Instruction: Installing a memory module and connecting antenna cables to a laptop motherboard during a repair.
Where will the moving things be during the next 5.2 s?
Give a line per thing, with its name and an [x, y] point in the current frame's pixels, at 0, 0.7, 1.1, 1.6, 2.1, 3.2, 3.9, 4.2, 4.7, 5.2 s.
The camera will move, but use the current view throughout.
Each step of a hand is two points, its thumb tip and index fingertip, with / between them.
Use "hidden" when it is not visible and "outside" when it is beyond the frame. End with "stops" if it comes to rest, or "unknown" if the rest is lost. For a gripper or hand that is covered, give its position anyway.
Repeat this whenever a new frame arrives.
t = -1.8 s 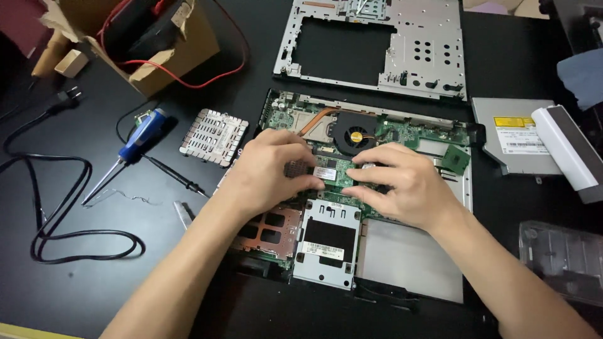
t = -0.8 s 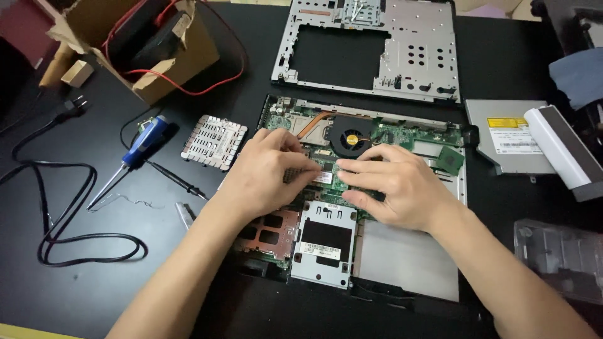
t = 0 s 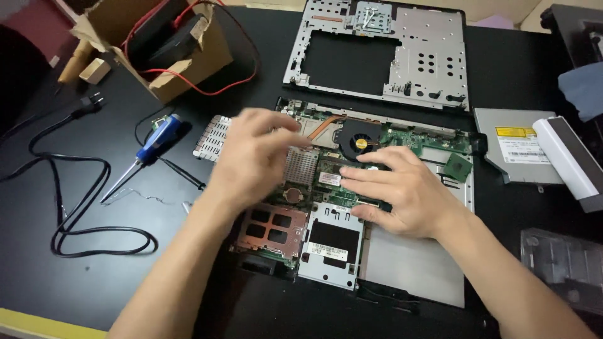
perforated silver metal shield plate: [217, 139] [217, 139] [226, 142] [228, 141] [220, 119] [206, 114] [224, 126] stops
narrow copper-colored metal bracket strip: hidden [232, 187] [232, 187] [232, 187] [232, 187] [232, 187] [253, 172] [264, 164] [279, 171] [279, 169]
left hand: [278, 143]/[304, 148] [185, 117]/[186, 106] [243, 159]/[198, 113] [246, 168]/[203, 116] [222, 124]/[214, 104] [190, 112]/[173, 93] [231, 181]/[231, 175] [257, 171]/[259, 153] [271, 175]/[274, 144] [275, 181]/[279, 140]
right hand: [346, 215]/[341, 185] [360, 207]/[358, 186] [430, 125]/[404, 130] [422, 128]/[401, 131] [422, 131]/[399, 132] [411, 138]/[390, 137] stops

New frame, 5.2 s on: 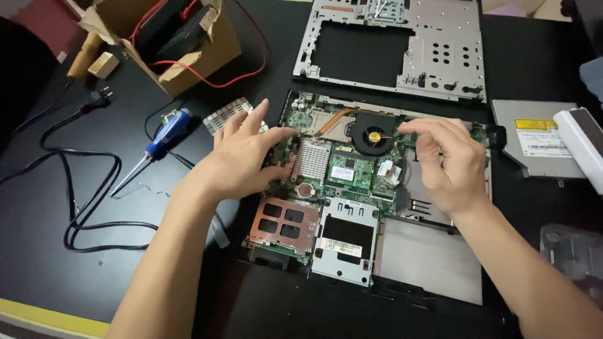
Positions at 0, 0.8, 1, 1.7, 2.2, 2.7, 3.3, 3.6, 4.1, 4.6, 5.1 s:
narrow copper-colored metal bracket strip: [291, 163] [289, 161] [290, 159] [286, 162] [343, 189] [356, 205] [340, 198] [351, 203] [353, 203] [351, 203] [332, 198]
left hand: [286, 175]/[290, 133] [291, 177]/[286, 126] [291, 177]/[285, 125] [288, 174]/[289, 128] [333, 182]/[330, 175] [340, 208]/[347, 207] [330, 182]/[342, 186] [327, 188]/[337, 189] [328, 201]/[334, 194] [324, 189]/[327, 185] [313, 182]/[319, 179]
right hand: [426, 129]/[402, 129] [426, 129]/[404, 130] [426, 130]/[403, 130] [427, 130]/[403, 131] [406, 150]/[393, 144] [372, 211]/[373, 205] [385, 195]/[372, 198] [377, 206]/[371, 201] [373, 210]/[370, 202] [373, 205]/[371, 203] [376, 193]/[370, 200]

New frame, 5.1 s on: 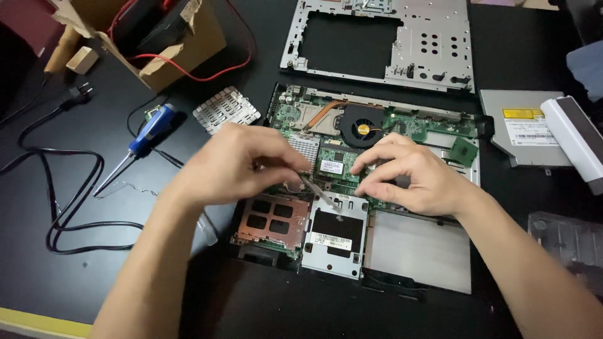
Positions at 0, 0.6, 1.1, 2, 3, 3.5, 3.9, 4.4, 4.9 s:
narrow copper-colored metal bracket strip: [318, 193] [301, 222] [281, 227] [314, 215] [300, 228] [301, 225] [305, 240] [297, 253] [300, 223]
left hand: [299, 177]/[305, 174] [288, 205]/[292, 208] [282, 212]/[287, 211] [314, 212]/[327, 185] [303, 252]/[301, 214] [307, 261]/[297, 204] [300, 237]/[307, 237] [301, 252]/[299, 247] [285, 217]/[298, 217]
right hand: [364, 187]/[358, 194] [363, 194]/[360, 193] [363, 199]/[360, 193] stops

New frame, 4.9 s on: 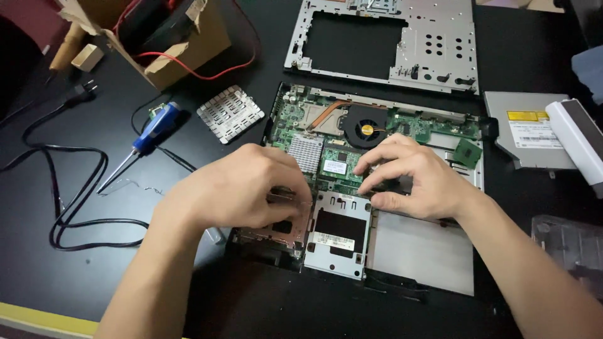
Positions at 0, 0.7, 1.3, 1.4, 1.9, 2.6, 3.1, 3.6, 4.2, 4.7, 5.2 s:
narrow copper-colored metal bracket strip: [303, 222] [314, 230] [337, 179] [348, 177] [359, 171] [356, 170] [358, 185] [349, 192] [351, 200] stops
left hand: [288, 216]/[301, 216] [301, 237]/[300, 214] [321, 184]/[326, 180] [328, 181]/[335, 179] [342, 187]/[356, 181] [347, 179]/[360, 176] [349, 174]/[364, 167] [332, 201]/[337, 204] [330, 202]/[341, 202] [322, 203]/[331, 203] [326, 205]/[329, 199]
right hand: [368, 203]/[362, 196] [369, 203]/[362, 196] [369, 197]/[369, 169] [367, 198]/[371, 169] [376, 168]/[375, 160] [410, 124]/[403, 117] [386, 200]/[373, 189] [373, 199]/[367, 199] [376, 205]/[367, 203] [376, 208]/[368, 209] [375, 206]/[366, 202]

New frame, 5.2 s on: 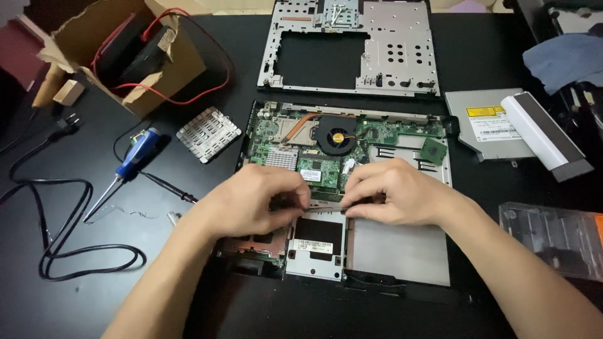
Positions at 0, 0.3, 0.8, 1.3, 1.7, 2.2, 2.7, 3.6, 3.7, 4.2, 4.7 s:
narrow copper-colored metal bracket strip: [323, 207] [323, 197] [323, 202] [319, 217] [319, 226] [313, 275] [320, 282] [209, 149] stops
left hand: [301, 213]/[302, 206] [298, 197]/[308, 198] [302, 206]/[309, 204] [300, 216]/[315, 212] [294, 223]/[300, 224] [286, 269]/[300, 262] [288, 276]/[300, 268] [188, 159]/[193, 159] [171, 163]/[180, 161] [133, 139]/[124, 135] [138, 158]/[119, 148]
right hand: [347, 209]/[339, 206] [346, 201]/[340, 204] [347, 203]/[341, 206] [338, 228]/[329, 215] [338, 227]/[330, 213] [342, 230]/[326, 198] [356, 194]/[333, 186] [402, 219]/[382, 125] [405, 232]/[377, 131] [408, 229]/[385, 131] [407, 229]/[382, 145]

